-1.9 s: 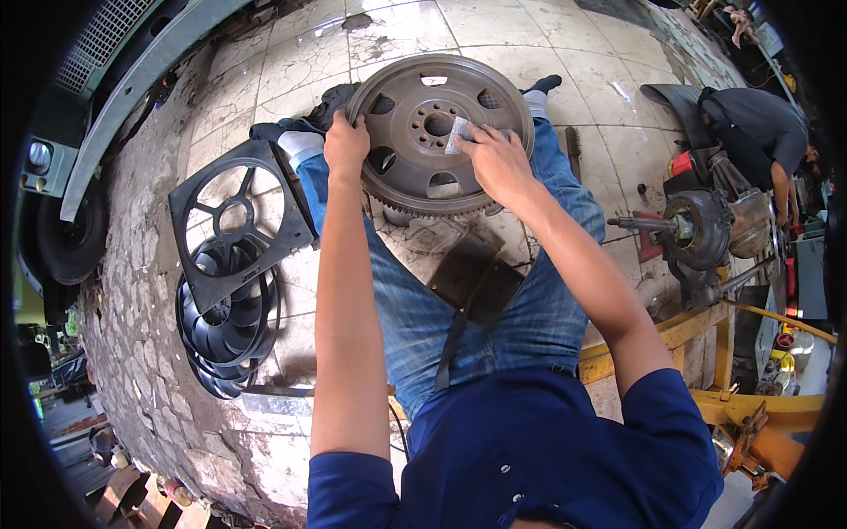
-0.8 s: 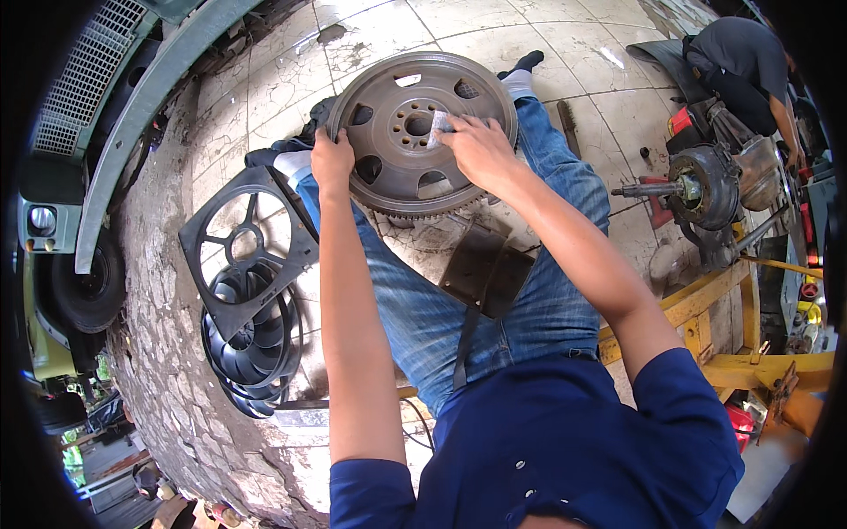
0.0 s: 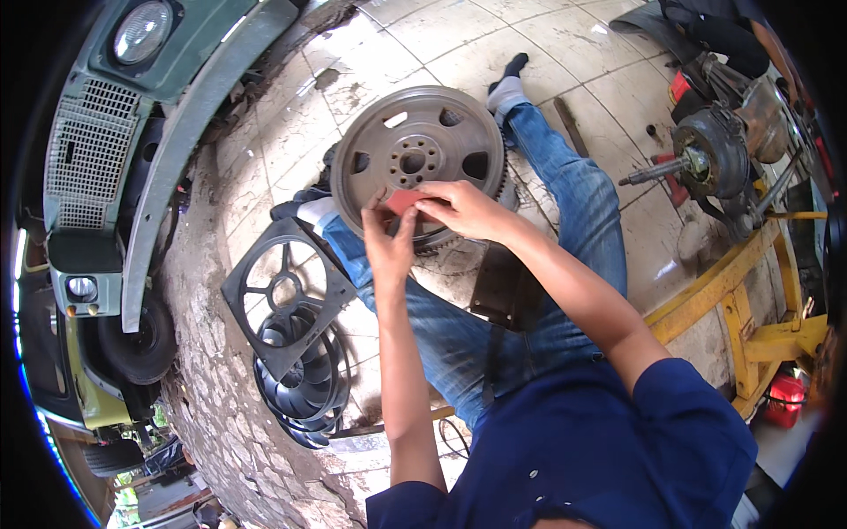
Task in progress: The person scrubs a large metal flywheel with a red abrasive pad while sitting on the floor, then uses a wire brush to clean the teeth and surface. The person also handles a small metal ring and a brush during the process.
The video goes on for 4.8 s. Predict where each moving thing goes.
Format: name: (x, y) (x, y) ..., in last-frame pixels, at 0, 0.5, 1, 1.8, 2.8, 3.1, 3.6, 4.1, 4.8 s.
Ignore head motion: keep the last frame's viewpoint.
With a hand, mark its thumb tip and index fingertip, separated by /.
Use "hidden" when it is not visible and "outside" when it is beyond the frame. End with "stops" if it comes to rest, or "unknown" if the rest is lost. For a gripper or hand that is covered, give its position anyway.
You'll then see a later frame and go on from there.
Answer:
red abrasive sheet with grey back: (404, 201) (378, 180) (370, 171) (374, 187) (425, 155) (424, 158) (423, 157) (429, 147) (428, 142)
left hand: (413, 208)/(388, 191) (386, 193)/(378, 181) (383, 185)/(377, 168) (381, 193)/(377, 185) (389, 209)/(387, 198) (499, 258)/(488, 249) (500, 262)/(485, 251) (498, 261)/(488, 253) (487, 291)/(483, 275)
right hand: (416, 204)/(409, 191) (424, 180)/(418, 164) (421, 206)/(414, 196) (413, 225)/(432, 220) (443, 166)/(434, 156) (444, 166)/(441, 155) (443, 165)/(441, 154) (447, 159)/(445, 147) (446, 149)/(446, 135)

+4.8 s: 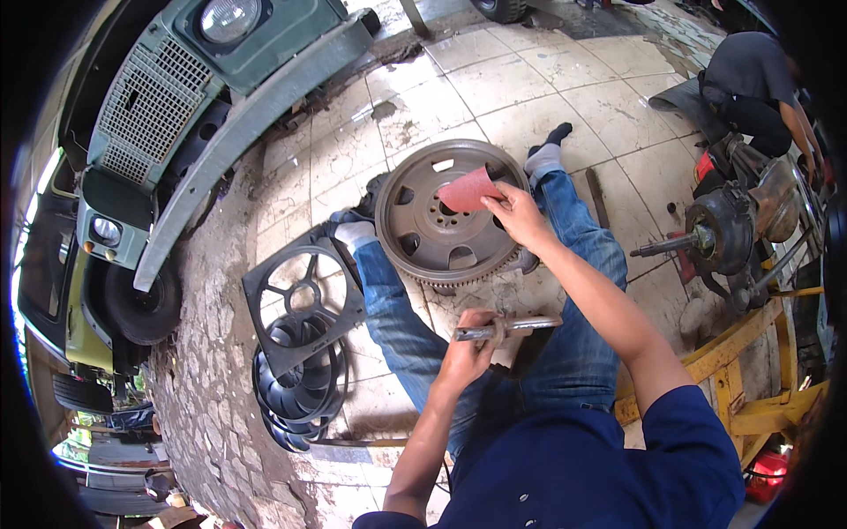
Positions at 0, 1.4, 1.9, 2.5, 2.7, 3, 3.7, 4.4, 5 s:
red abrasive sheet with grey back: (467, 192) (509, 170) (503, 155) (481, 136) (478, 128) (486, 127) (552, 174) (494, 120) (469, 171)
metal bracket with long pin: (506, 333) (450, 176) (438, 173) (448, 179) (449, 177) (447, 173) (443, 181) (455, 177) (434, 192)
left hand: (495, 332)/(494, 316) (441, 188)/(433, 167) (442, 186)/(412, 183) (448, 191)/(423, 173) (451, 193)/(425, 174) (450, 189)/(422, 171) (444, 184)/(417, 168) (446, 196)/(421, 172) (416, 207)/(400, 186)
right hand: (481, 200)/(483, 188) (510, 187)/(509, 174) (503, 174)/(502, 158) (470, 161)/(478, 150) (482, 154)/(481, 149) (483, 154)/(488, 158) (560, 193)/(557, 187) (514, 127)/(500, 121) (557, 127)/(551, 112)

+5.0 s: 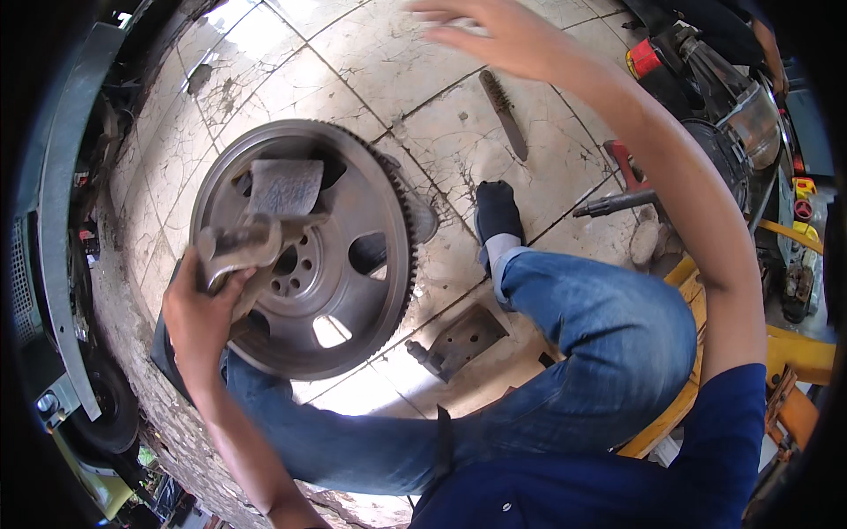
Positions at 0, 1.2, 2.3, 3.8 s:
metal bracket with long pin: (247, 254) (238, 297) (265, 232) (267, 232)
left hand: (239, 278)/(206, 254) (219, 306)/(201, 294) (253, 242)/(216, 236) (260, 238)/(217, 214)
right hand: (428, 45)/(413, 17) (587, 119)/(589, 109) (206, 179)/(154, 153) (223, 204)/(215, 149)

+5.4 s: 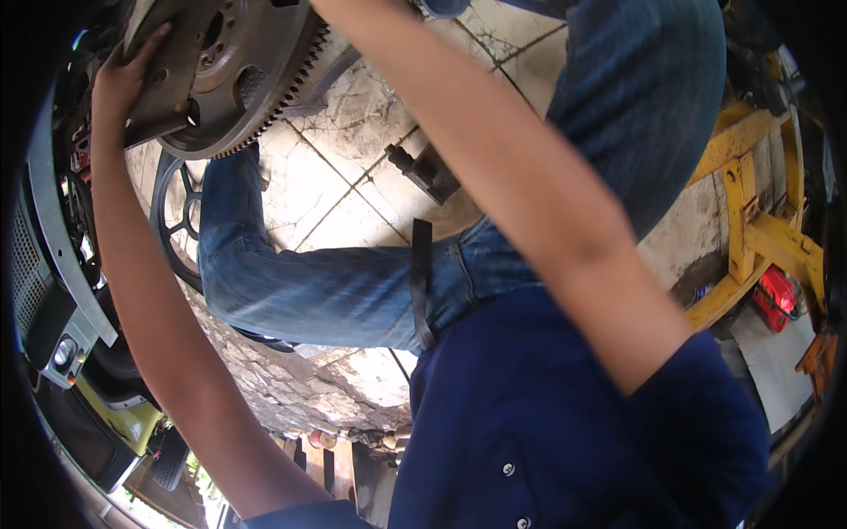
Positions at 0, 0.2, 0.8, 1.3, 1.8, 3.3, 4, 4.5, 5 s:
metal bracket with long pin: (165, 73) (166, 77) (184, 15) (189, 6) outside (188, 9) stops
black rubber bushing ring: hidden hidden hidden hidden (368, 18) outside hidden hidden hidden
left hand: (160, 44)/(139, 48) (168, 45)/(137, 49) (189, 39)/(156, 55) (193, 29)/(162, 47) (198, 18)/(168, 34) (188, 35)/(165, 45) (186, 31)/(164, 35) stops
right hand: outside (354, 52)/(349, 51) (380, 50)/(380, 39) (371, 46)/(369, 32) (383, 25)/(381, 7) outside unknown

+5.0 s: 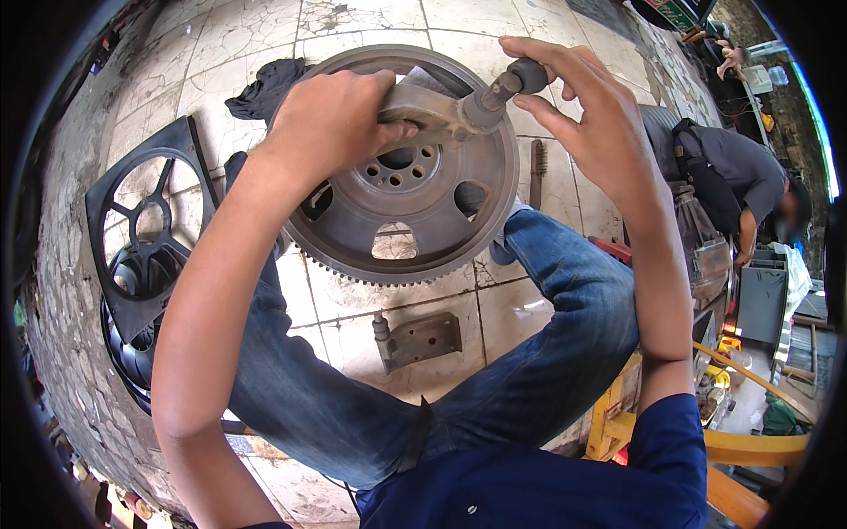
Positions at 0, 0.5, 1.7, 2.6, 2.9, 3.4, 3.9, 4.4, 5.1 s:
metal bracket with long pin: (429, 110) (432, 110) (433, 104) (431, 104) (432, 107) (431, 109) (434, 113) (414, 121) (425, 115)
black rubber bushing ring: (527, 75) (525, 75) (520, 69) (513, 59) (512, 70) (495, 73) (505, 88) hidden hidden
right hand: (528, 102)/(512, 36) (516, 95)/(519, 46) (509, 94)/(511, 50) (512, 84)/(509, 38) (509, 90)/(505, 47) (495, 93)/(501, 46) outside outside (405, 17)/outside

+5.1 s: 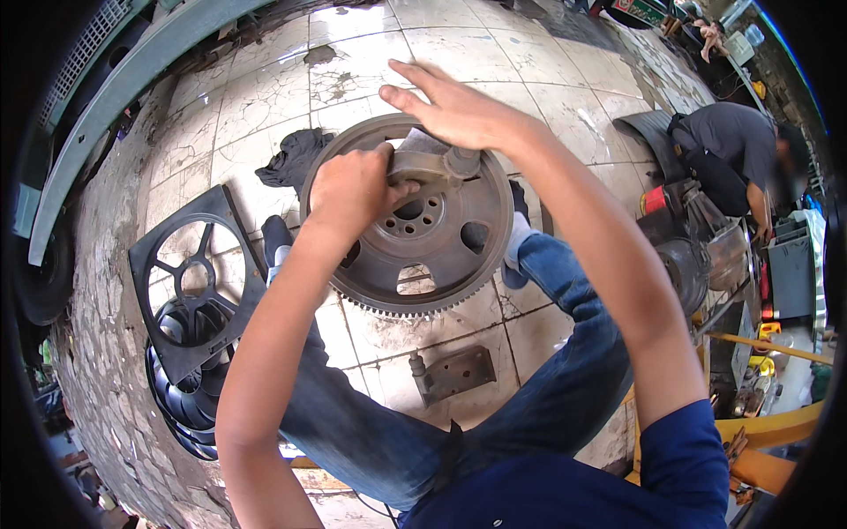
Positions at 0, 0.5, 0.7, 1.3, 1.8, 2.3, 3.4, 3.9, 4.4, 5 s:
metal bracket with long pin: (426, 169) (419, 163) (413, 173) (402, 171) (382, 172) (371, 174) (373, 186) (390, 169) (402, 164) (418, 164)
black rubber bushing ring: (463, 160) (461, 147) (458, 145) (448, 139) (413, 116) (412, 117) (360, 154) (407, 146) (437, 129) hidden
black rubber bushing ring: hidden (468, 124) (458, 117) (429, 98) (405, 84) (403, 90) (332, 122) (396, 126) (430, 104) hidden
wooden-handled wire brush: (547, 220) (547, 220) (547, 220) (547, 220) hidden hidden (549, 203) (556, 171) (557, 103) (524, 183)
left hand: (414, 186)/(383, 162) (416, 178)/(384, 143) (409, 171)/(384, 133) (406, 175)/(382, 136) (389, 168)/(358, 134) (389, 164)/(356, 127) (368, 191)/(337, 155) (393, 186)/(356, 155) (405, 176)/(372, 154) (412, 179)/(382, 153)
right hand: (392, 93)/(408, 61) (508, 265)/(498, 256) (448, 343)/(442, 325) (465, 278)/(477, 266) (427, 325)/(427, 315) (487, 292)/(483, 265) (538, 226)/(551, 225) (548, 186)/(554, 184) (561, 138)/(552, 88) (531, 219)/(536, 160)

